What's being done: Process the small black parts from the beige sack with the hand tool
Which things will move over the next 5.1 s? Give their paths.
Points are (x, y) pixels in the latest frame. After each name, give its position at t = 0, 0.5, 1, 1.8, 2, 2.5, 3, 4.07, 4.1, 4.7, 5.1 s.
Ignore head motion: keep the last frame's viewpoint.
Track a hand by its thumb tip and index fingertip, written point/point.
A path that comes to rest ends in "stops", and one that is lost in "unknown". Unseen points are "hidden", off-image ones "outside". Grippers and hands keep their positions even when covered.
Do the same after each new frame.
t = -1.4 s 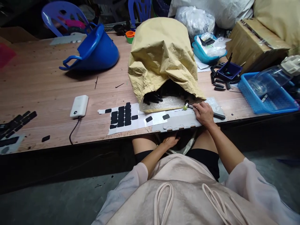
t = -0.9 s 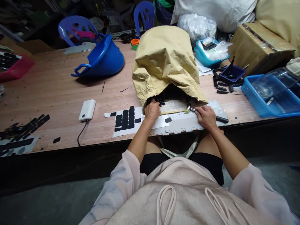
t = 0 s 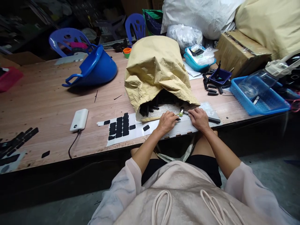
small hammer with yellow-green tip: (199, 116) (200, 119) (197, 127) (192, 128) (199, 119) (200, 116) (201, 116) (200, 116) (200, 116) (196, 128) (193, 128)
small black part: (176, 119) (175, 121) (176, 120) (174, 120) (175, 120) (191, 152) hidden hidden hidden hidden hidden
left hand: (176, 121)/(179, 118) (174, 122)/(174, 119) (175, 121)/(175, 118) (176, 122)/(175, 120) (176, 122)/(174, 120) (188, 150)/(187, 147) (173, 131)/(173, 129) (174, 121)/(174, 119) stops
right hand: (189, 114)/(187, 112) (190, 114)/(187, 112) (189, 121)/(184, 116) (183, 122)/(179, 118) (189, 114)/(187, 111) (191, 113)/(189, 111) (191, 113)/(189, 111) (191, 113)/(189, 111) (191, 113)/(189, 111) (187, 121)/(183, 116) (183, 122)/(179, 117)

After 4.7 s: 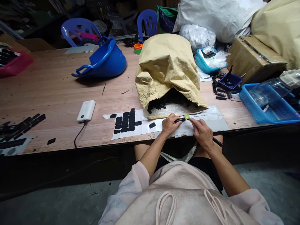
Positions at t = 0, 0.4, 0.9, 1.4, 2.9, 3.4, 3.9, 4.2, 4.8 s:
small hammer with yellow-green tip: (203, 131) (200, 131) (210, 127) (208, 126) (206, 132) (204, 134) (204, 131) (202, 131) (207, 132)
right hand: (194, 123)/(190, 118) (190, 124)/(186, 118) (202, 119)/(198, 114) (200, 121)/(196, 116) (198, 122)/(194, 116) (195, 124)/(191, 119) (197, 122)/(192, 116) (194, 123)/(188, 117) (200, 122)/(196, 117)

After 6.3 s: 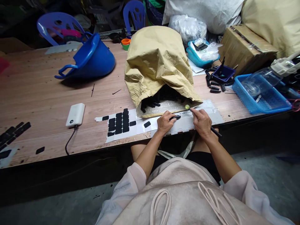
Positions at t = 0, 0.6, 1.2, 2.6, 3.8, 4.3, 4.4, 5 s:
small hammer with yellow-green tip: (202, 121) (203, 118) (204, 119) (202, 117) (203, 117) (202, 116) (203, 118) (197, 126)
small black part: hidden hidden hidden hidden (151, 107) (177, 116) stops
left hand: (175, 119)/(177, 116) (168, 111)/(170, 119) (171, 114)/(173, 118) (179, 146)/(179, 144) (151, 111)/(150, 106) (177, 119)/(177, 114) stops
right hand: (194, 113)/(190, 109) (193, 112)/(191, 109) (194, 114)/(193, 110) (192, 112)/(192, 108) (193, 112)/(192, 109) (193, 112)/(193, 110) (194, 112)/(193, 110) (190, 121)/(185, 114)

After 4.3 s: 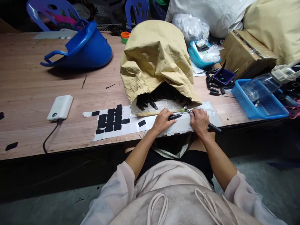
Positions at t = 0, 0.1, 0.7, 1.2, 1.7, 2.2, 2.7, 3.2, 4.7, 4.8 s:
small hammer with yellow-green tip: (201, 119) (201, 120) (195, 129) (190, 130) (201, 118) stops
small black part: (175, 117) (175, 117) (175, 116) (174, 117) (176, 116) (171, 142) hidden hidden hidden hidden
small black part: hidden hidden hidden hidden hidden hidden hidden (171, 114) (174, 118) (176, 120)
left hand: (174, 120)/(175, 115) (174, 120)/(174, 117) (175, 119)/(176, 116) (175, 120)/(174, 108) (175, 117)/(175, 115) (172, 144)/(175, 140) (160, 103)/(153, 106) (170, 117)/(168, 116) (175, 119)/(176, 116) (177, 122)/(178, 120)
right hand: (192, 113)/(191, 111) (192, 113)/(191, 112) (188, 122)/(183, 115) (183, 122)/(177, 116) (191, 112)/(189, 108) stops

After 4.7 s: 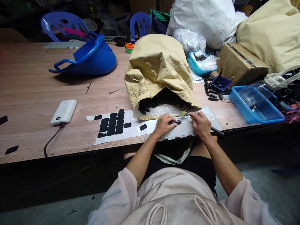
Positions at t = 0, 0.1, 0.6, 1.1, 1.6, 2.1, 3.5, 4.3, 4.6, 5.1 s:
small hammer with yellow-green tip: (202, 122) (202, 123) (200, 121) (200, 121) (201, 122) (202, 122) (194, 138) (203, 125) stops
small black part: hidden hidden hidden hidden hidden (179, 104) (176, 122) (183, 151) hidden hidden
left hand: (176, 123)/(176, 121) (178, 126)/(179, 124) (172, 152)/(176, 146) (163, 101)/(163, 91) (185, 104)/(184, 101) (180, 105)/(181, 103) (177, 125)/(176, 122) (180, 153)/(181, 151) (181, 145)/(179, 146) (154, 110)/(151, 111)
right hand: (192, 117)/(189, 114) (192, 117)/(189, 114) (181, 110)/(178, 105) (191, 99)/(189, 97) (195, 118)/(193, 115) (192, 119)/(191, 118) (186, 130)/(181, 123) (195, 121)/(192, 117) stops

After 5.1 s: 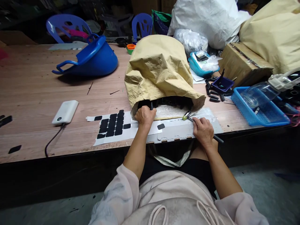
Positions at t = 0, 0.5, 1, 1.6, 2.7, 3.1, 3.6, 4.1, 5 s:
small hammer with yellow-green tip: (203, 128) (203, 128) (200, 138) (197, 134) (202, 125) (202, 124) (202, 124) (203, 126) (190, 137)
small black part: (151, 106) (177, 123) (178, 123) (178, 123) hidden hidden hidden hidden hidden
small black part: hidden hidden hidden hidden hidden (152, 107) (166, 120) (175, 121) (175, 121)
left hand: (154, 111)/(151, 112) (176, 125)/(176, 123) (177, 125)/(177, 123) (177, 125)/(177, 123) (178, 156)/(180, 154) (154, 107)/(150, 108) (165, 122)/(164, 121) (175, 123)/(175, 121) (177, 123)/(176, 122)
right hand: (195, 123)/(193, 118) (196, 122)/(193, 117) (192, 129)/(187, 122) (188, 126)/(184, 121) (193, 120)/(191, 116) (193, 120)/(191, 116) (193, 120)/(191, 116) (195, 119)/(192, 115) (184, 129)/(179, 123)

